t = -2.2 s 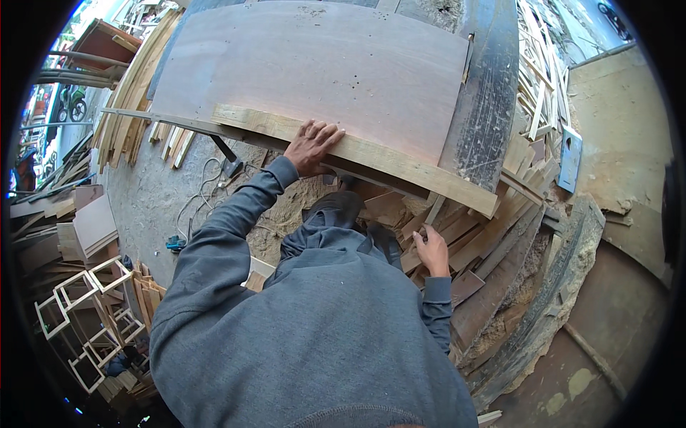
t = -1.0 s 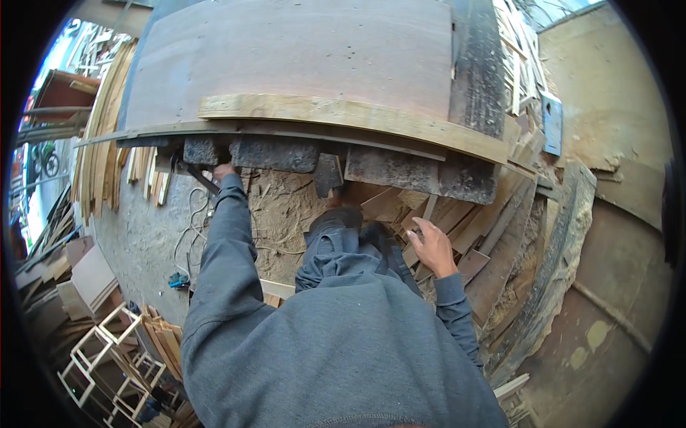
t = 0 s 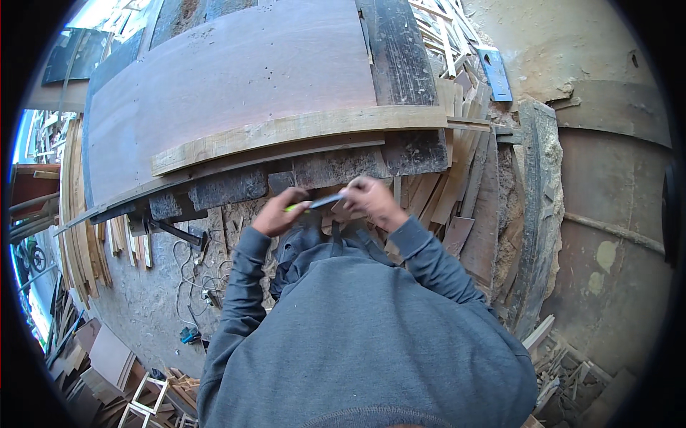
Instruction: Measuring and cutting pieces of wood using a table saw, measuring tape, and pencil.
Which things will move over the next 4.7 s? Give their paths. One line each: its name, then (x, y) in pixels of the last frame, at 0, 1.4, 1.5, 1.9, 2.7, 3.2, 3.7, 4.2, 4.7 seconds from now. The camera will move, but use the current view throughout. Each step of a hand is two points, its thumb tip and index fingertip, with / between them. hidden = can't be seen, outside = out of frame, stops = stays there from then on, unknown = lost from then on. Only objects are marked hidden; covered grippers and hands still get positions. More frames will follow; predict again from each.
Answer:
green and black tape measure: (298, 205) (152, 176) (152, 175) (148, 174) (152, 174) (153, 170) stops
left hand: (307, 205)/(305, 194) (156, 169)/(157, 172) (156, 169)/(157, 171) (155, 168)/(153, 169) (165, 168)/(152, 172) stops
right hand: (343, 191)/(346, 192) (460, 122)/(464, 128) (460, 122)/(465, 127) (456, 122)/(459, 123) (451, 119)/(453, 122) stops

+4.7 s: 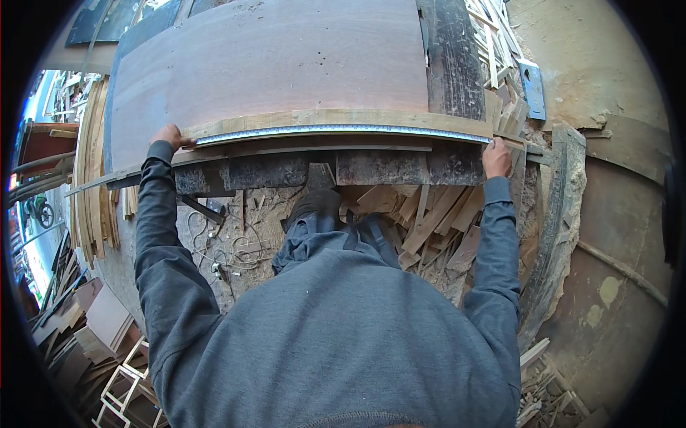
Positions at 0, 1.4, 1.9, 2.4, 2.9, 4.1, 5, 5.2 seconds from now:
green and black tape measure: (184, 141) (183, 140) (178, 137) (171, 138) (179, 137) stops
black pencil: (493, 144) hidden hidden (582, 246) (496, 143) (366, 108) stops
left hand: (195, 142)/(176, 142) (193, 141)/(172, 138) (189, 136)/(172, 138) (182, 138)/(168, 140) (186, 134)/(171, 138) (194, 131)/(180, 137) stops
right hand: (491, 139)/(493, 142) (637, 176)/(643, 161) unknown

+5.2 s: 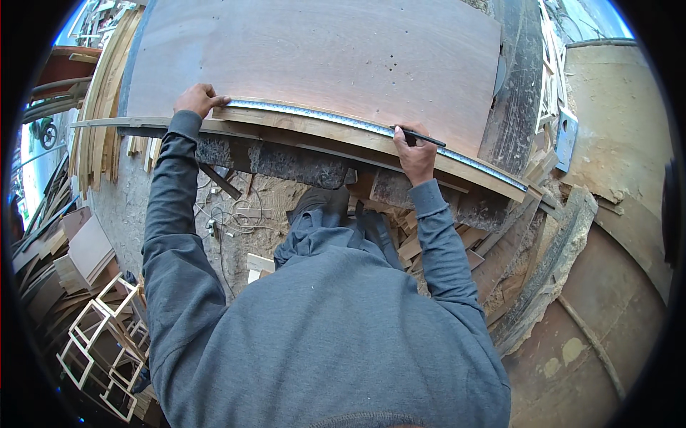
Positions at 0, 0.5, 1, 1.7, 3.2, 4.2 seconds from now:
black pencil: (419, 136) (418, 137) (420, 138) (420, 131) (417, 138) (434, 133)
right hand: (397, 131)/(398, 127) (396, 130)/(398, 128) (397, 132)/(400, 129) (397, 126)/(397, 122) (396, 131)/(397, 128) (413, 124)/(411, 120)

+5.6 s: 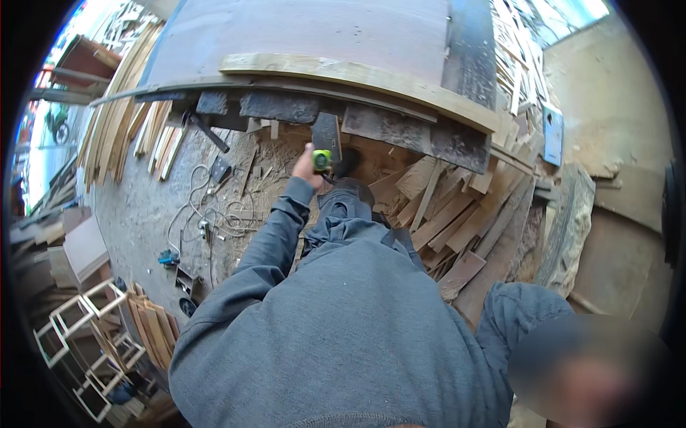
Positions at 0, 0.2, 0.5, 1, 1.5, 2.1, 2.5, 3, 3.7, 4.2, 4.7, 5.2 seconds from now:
long pale wooden plank: (370, 79) (370, 79) (370, 79) (370, 79) (370, 79) (366, 82) (428, 97) (437, 100) (442, 103) (442, 102) (444, 101) (433, 104)
green and black tape measure: (322, 160) (258, 147) hidden hidden hidden hidden hidden hidden hidden hidden hidden hidden
black pencil: hidden hidden hidden (544, 183) (483, 191) (477, 202) (469, 231) (459, 232) (457, 227) (440, 226) (436, 227) (495, 154)
plywood saw sled with fence strip: (300, 27) (300, 27) (300, 27) (300, 27) (300, 27) (300, 27) (300, 27) (300, 27) (300, 27) (300, 27) (300, 27) (331, 25)
left hand: (313, 145)/(326, 148) (250, 147)/(256, 140) (228, 119)/(227, 116) (225, 129)/(230, 131) (234, 125)/(230, 130) (293, 83)/(291, 55) (367, 92)/(366, 70) (382, 93)/(383, 72) (391, 97)/(385, 74) (387, 94)/(387, 71) (398, 107)/(397, 69) (396, 111)/(395, 70)

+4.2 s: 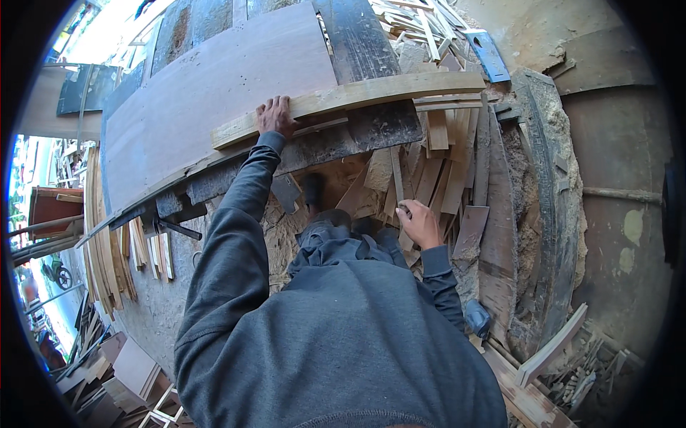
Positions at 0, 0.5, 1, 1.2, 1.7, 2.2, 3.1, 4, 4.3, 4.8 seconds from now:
long pale wooden plank: (349, 95) (349, 94) (347, 100) (342, 84) (333, 57) stops
black pencil: (405, 210) (403, 212) (430, 110) (415, 92) hidden hidden hidden hidden hidden (405, 63)
plywood saw sled with fence strip: (218, 94) (218, 94) (221, 92) (221, 82) (217, 67) (220, 65) (221, 67) (224, 65) (224, 64) (222, 56)
left hand: (299, 119)/(287, 99) (312, 126)/(292, 93) (312, 130)/(291, 96) (308, 113)/(287, 79) (299, 84)/(281, 54) (299, 84)/(280, 55) (302, 86)/(283, 57) (299, 84)/(282, 57) (300, 84)/(277, 54) (300, 82)/(277, 52)
right hand: (400, 211)/(402, 204) (397, 214)/(400, 208) (434, 91)/(432, 101) (415, 66)/(416, 75) (403, 41)/(413, 57) (401, 38)/(410, 56) (401, 38)/(413, 51) (398, 39)/(409, 50) (398, 40)/(409, 52) (410, 40)/(411, 46)

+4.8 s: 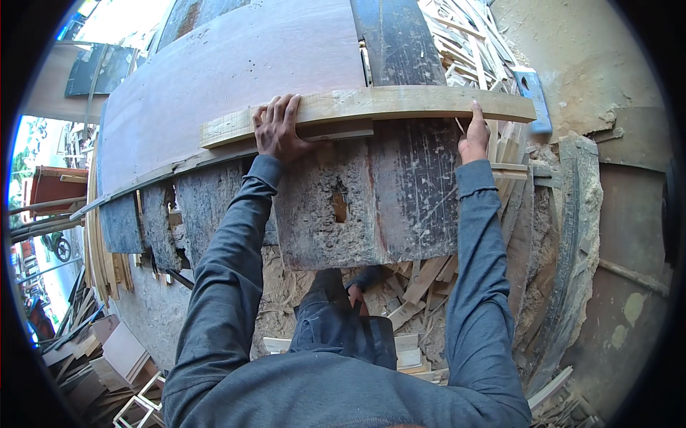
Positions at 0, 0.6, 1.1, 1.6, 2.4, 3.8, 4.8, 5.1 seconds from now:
long pale wooden plank: (371, 102) (370, 83) (369, 77) (368, 71) (366, 57) (382, 169) (380, 194) (383, 193)
black pencil: (461, 127) (456, 112) (457, 100) (455, 96) (450, 82) hidden hidden hidden
plywood saw sled with fence strip: (230, 77) (229, 65) (227, 58) (228, 51) (223, 47) (224, 146) stops
left hand: (327, 143)/(298, 96) (325, 123)/(297, 76) (325, 116)/(297, 69) (324, 109)/(297, 63) (324, 92)/(296, 50) (326, 195)/(309, 163) (323, 203)/(313, 194) (325, 203)/(313, 196)
right hand: (475, 101)/(471, 105) (468, 83)/(465, 87) (467, 77)/(465, 82) (467, 71)/(463, 74) (462, 57)/(458, 64) (479, 159)/(481, 163) (488, 187)/(481, 193) (492, 185)/(482, 189)

